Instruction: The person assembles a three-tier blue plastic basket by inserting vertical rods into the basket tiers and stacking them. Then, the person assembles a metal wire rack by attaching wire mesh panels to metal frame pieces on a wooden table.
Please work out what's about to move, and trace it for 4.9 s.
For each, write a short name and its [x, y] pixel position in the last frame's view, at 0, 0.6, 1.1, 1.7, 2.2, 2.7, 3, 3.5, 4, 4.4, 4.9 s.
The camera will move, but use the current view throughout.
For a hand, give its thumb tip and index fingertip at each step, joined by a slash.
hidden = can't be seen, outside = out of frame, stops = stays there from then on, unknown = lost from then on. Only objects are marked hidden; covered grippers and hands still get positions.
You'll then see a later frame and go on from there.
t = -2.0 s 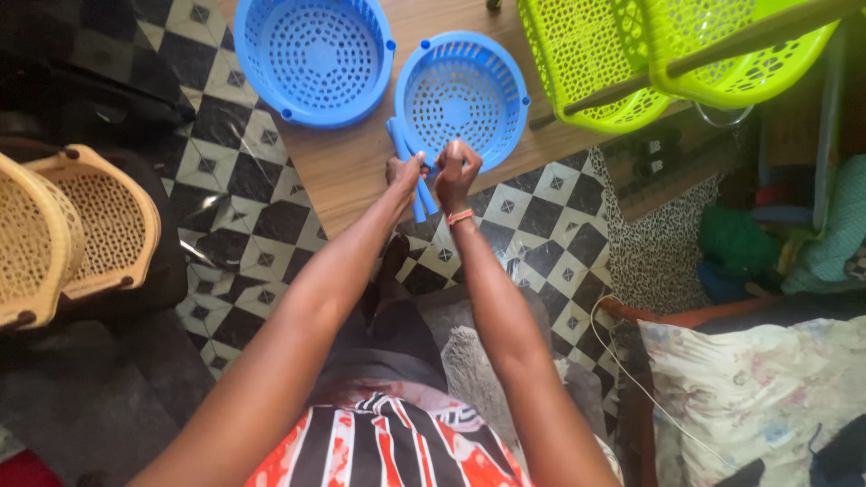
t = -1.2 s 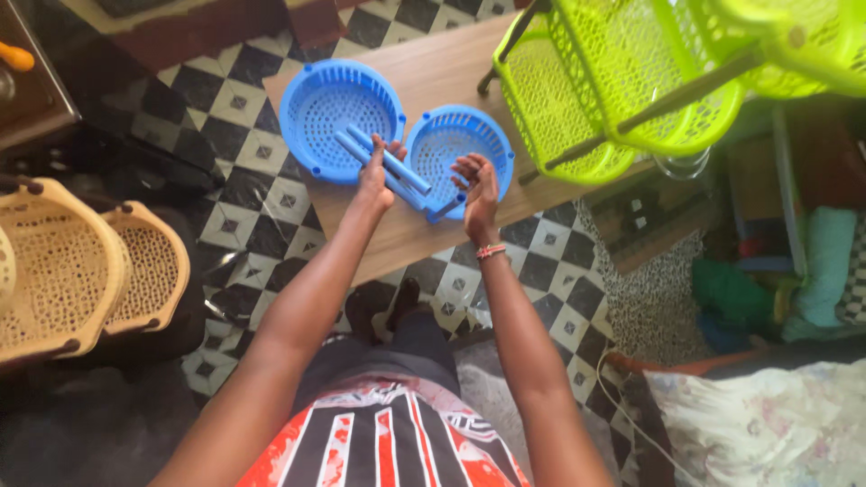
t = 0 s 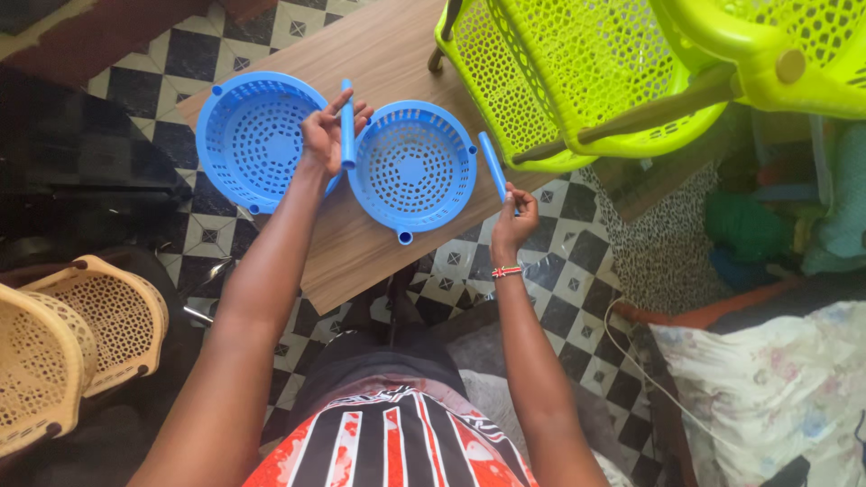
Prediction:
round blue plastic basket: [268, 142] [268, 142] [268, 142] [268, 142] [268, 142] [268, 142] [268, 142] [268, 142] [268, 142] [278, 143] [290, 139]
blue plastic rod: [494, 169] [483, 180] [476, 149] [474, 150] [474, 149] [484, 145] [477, 143] [476, 147] [479, 142] stops
blue plastic rod: [348, 124] [360, 108] [329, 90] [329, 89] [366, 108] [369, 112] [371, 115] [374, 120] [356, 111] stops
left hand: [335, 113]/[348, 89] [365, 120]/[348, 96] [347, 94]/[345, 110] [347, 92]/[340, 96] [373, 114]/[365, 109] [363, 67]/[372, 95] [370, 71]/[371, 106] [376, 76]/[375, 111] [255, 112]/[270, 108] [209, 170]/[204, 178] [228, 177]/[227, 176]
right hand: [510, 194]/[512, 192] [499, 198]/[501, 196] [491, 130]/[486, 121] [491, 134]/[485, 121] [493, 128]/[485, 118] [497, 116]/[491, 130] [503, 111]/[491, 129] [492, 111]/[489, 132] [444, 121]/[440, 116] [286, 193]/[302, 175] [311, 186]/[334, 179]

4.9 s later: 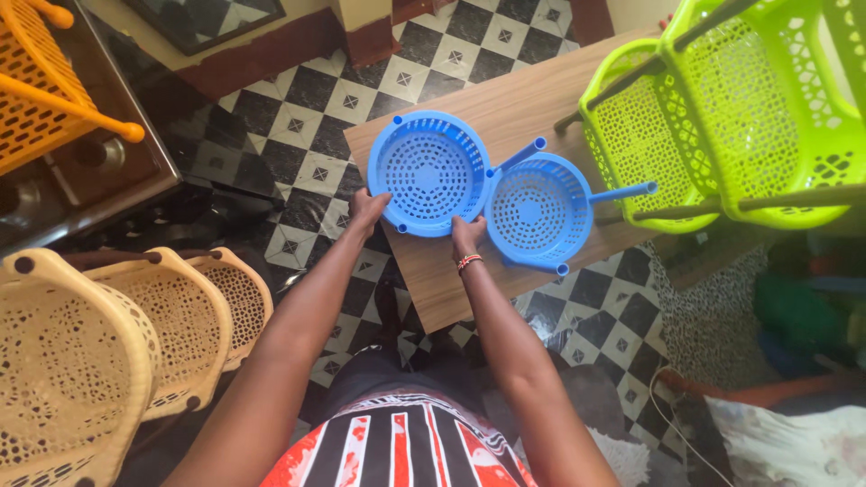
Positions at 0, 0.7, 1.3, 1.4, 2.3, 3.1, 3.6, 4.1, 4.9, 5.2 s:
round blue plastic basket: [428, 173] [497, 149] [584, 196] [585, 197] [581, 192] [578, 193] [579, 200] [583, 200] [586, 201] [583, 193]
left hand: [387, 198]/[382, 197] [428, 124]/[422, 85] [540, 150]/[546, 137] [546, 151]/[547, 139] [542, 147]/[543, 138] [538, 145]/[543, 141] [549, 133]/[542, 149] [553, 132]/[542, 145] [551, 129]/[538, 142] [553, 125]/[538, 137]
right hand: [453, 216]/[470, 212] [543, 224]/[561, 209] [652, 252]/[644, 245] [652, 250]/[642, 242] [613, 255]/[625, 245] [605, 260]/[623, 249] [604, 261]/[620, 252] [623, 246]/[670, 252] [605, 241]/[604, 224] [632, 242]/[669, 226]

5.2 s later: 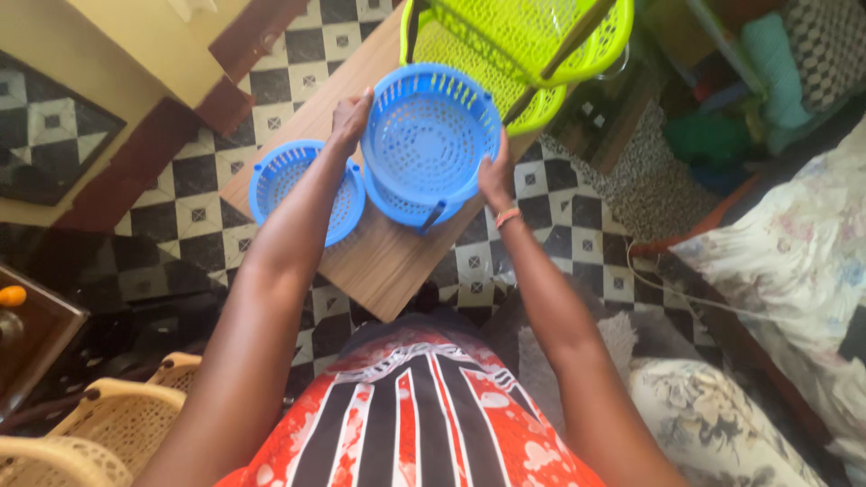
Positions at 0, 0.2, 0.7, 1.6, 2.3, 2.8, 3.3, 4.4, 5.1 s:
round blue plastic basket: [432, 134] [421, 146] [417, 150] [419, 150] [427, 146] stops
blue plastic rod: hidden hidden hidden hidden [310, 191] [330, 192] [315, 189] [468, 193] [440, 183]
blue plastic rod: hidden hidden hidden hidden [300, 190] [305, 178] [284, 175] [366, 206] [369, 204]
blue plastic rod: hidden hidden hidden hidden [291, 188] [297, 175] [273, 172] [349, 207] [350, 205]
left hand: [369, 91]/[369, 108] [366, 86]/[363, 104] [358, 85]/[353, 100] [378, 68]/[366, 87] [270, 185]/[273, 182] [315, 203]/[301, 197] [304, 203]/[306, 197] [398, 193]/[376, 195] [394, 192]/[360, 198]
right hand: [488, 151]/[506, 123] [472, 177]/[497, 151] [451, 97]/[466, 99] [452, 97]/[463, 71] [308, 222]/[299, 218] [315, 200]/[328, 192] [312, 209]/[314, 196] [460, 172]/[464, 196] [422, 186]/[432, 206]

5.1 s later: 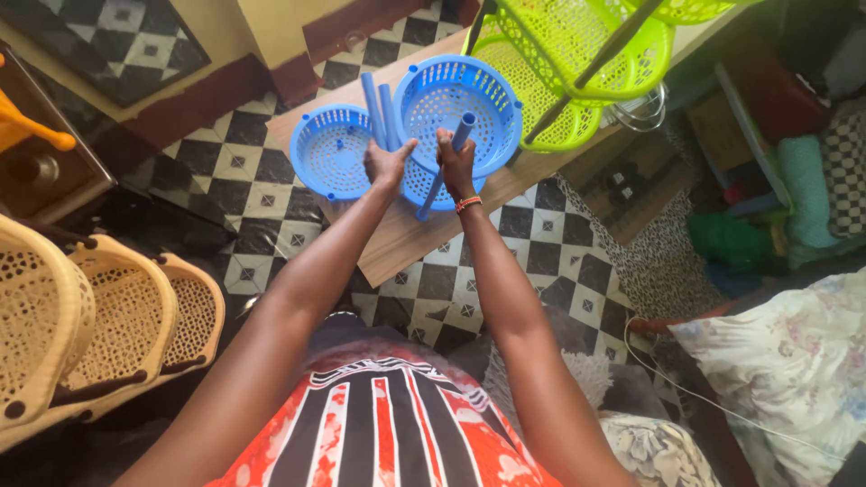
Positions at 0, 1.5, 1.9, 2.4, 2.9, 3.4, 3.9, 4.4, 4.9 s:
blue plastic rod: [390, 116] [555, 63] [552, 65] [551, 61] [551, 63] [550, 62] [552, 61] [546, 70] [546, 70]
blue plastic rod: [374, 111] [430, 26] [423, 36] [385, 2] [380, 14] [419, 16] [421, 15] [419, 33] [419, 33]
left hand: [415, 143]/[384, 142] [426, 84]/[410, 75] [421, 77]/[401, 71] [384, 17]/[380, 14] [378, 11]/[382, 26] [433, 31]/[422, 52] [435, 32]/[422, 50] [413, 78]/[391, 54] [388, 114]/[385, 108]
right hand: [440, 133]/[444, 156] [552, 50]/[550, 70] [544, 51]/[548, 70] [542, 49]/[547, 71] [541, 51]/[547, 71] [541, 49]/[544, 69] [543, 47]/[547, 65] [515, 86]/[533, 72] [526, 132]/[529, 125]

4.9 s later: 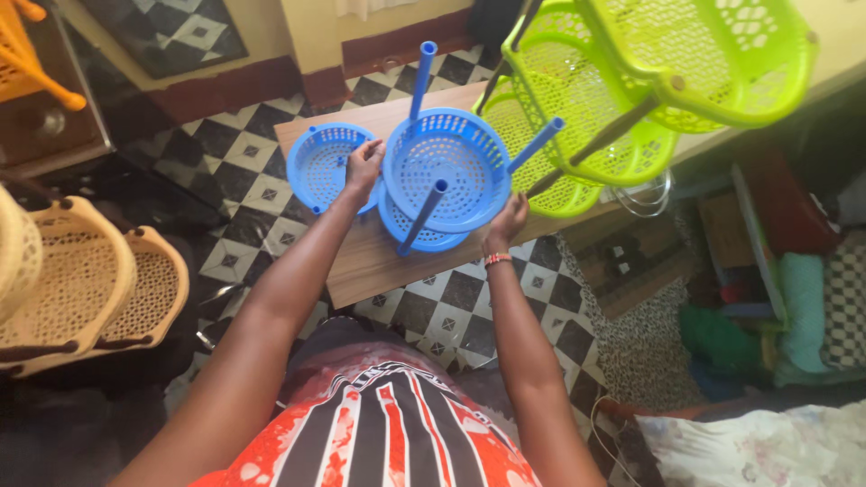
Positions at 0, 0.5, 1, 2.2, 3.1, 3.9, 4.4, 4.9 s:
round blue plastic basket: [334, 168] [334, 168] [336, 168] [385, 76] [489, 104] stops
left hand: [384, 147]/[384, 141] [301, 197]/[300, 190] [281, 206]/[283, 200] [288, 37]/outside [435, 42]/[431, 19] [432, 37]/[433, 20] [430, 39]/[430, 25] [434, 47]/[437, 34]
right hand: [515, 194]/[520, 187] [376, 245]/[376, 240] [346, 201]/[346, 205] [449, 141]/[461, 118] [514, 186]/[539, 178] [453, 185]/[450, 181] [469, 186]/[443, 177] [465, 177]/[452, 172]

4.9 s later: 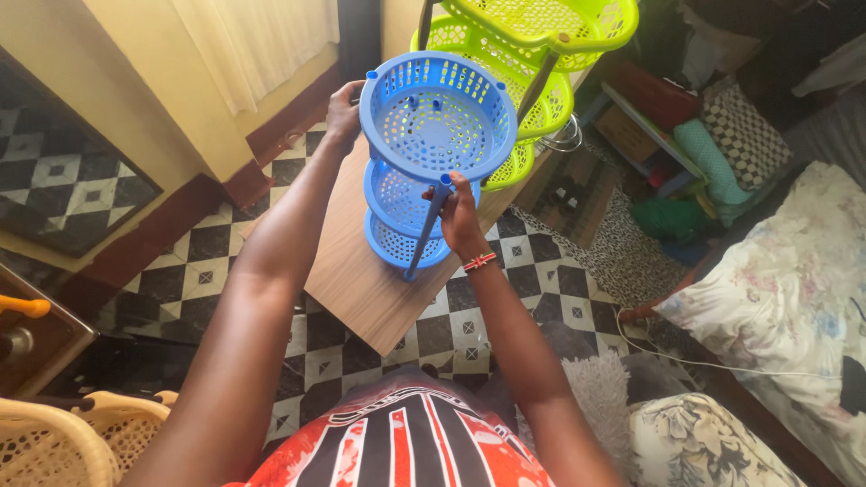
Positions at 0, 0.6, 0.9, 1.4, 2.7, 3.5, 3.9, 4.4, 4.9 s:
round blue plastic basket: [406, 242] [406, 242] [406, 252] [406, 252] [398, 257] [397, 257] [400, 263] [396, 248] [376, 233]
round blue plastic basket: [410, 203] [410, 203] [423, 214] [425, 212] [415, 219] [413, 226] [413, 233] [408, 210] [384, 187]
round blue plastic basket: [438, 118] [437, 122] [433, 124] [429, 121] [408, 132] [405, 136] [399, 141] [403, 122] [382, 99]
blue plastic rod: [414, 261] [414, 261] [415, 258] [412, 260] [387, 267] [382, 267] [381, 269] [375, 257] [424, 225]
blue plastic rod: [434, 208] [432, 216] [431, 215] [425, 217] [385, 223] [379, 225] [376, 232] [369, 207] [441, 168]
left hand: [377, 95]/[371, 86] [374, 74]/[393, 87] [368, 79]/[391, 93] [368, 70]/[385, 85] [368, 70]/[360, 81] [372, 71]/[365, 83] [358, 71]/[353, 85] [342, 79]/[322, 67] [314, 101]/[322, 116]
right hand: [458, 177]/[441, 180] [505, 71]/[483, 83] [499, 82]/[482, 88] [504, 83]/[476, 93] [493, 108]/[472, 112] [477, 95]/[463, 105] [457, 118]/[446, 120] [457, 101]/[446, 108] [438, 99]/[422, 107]

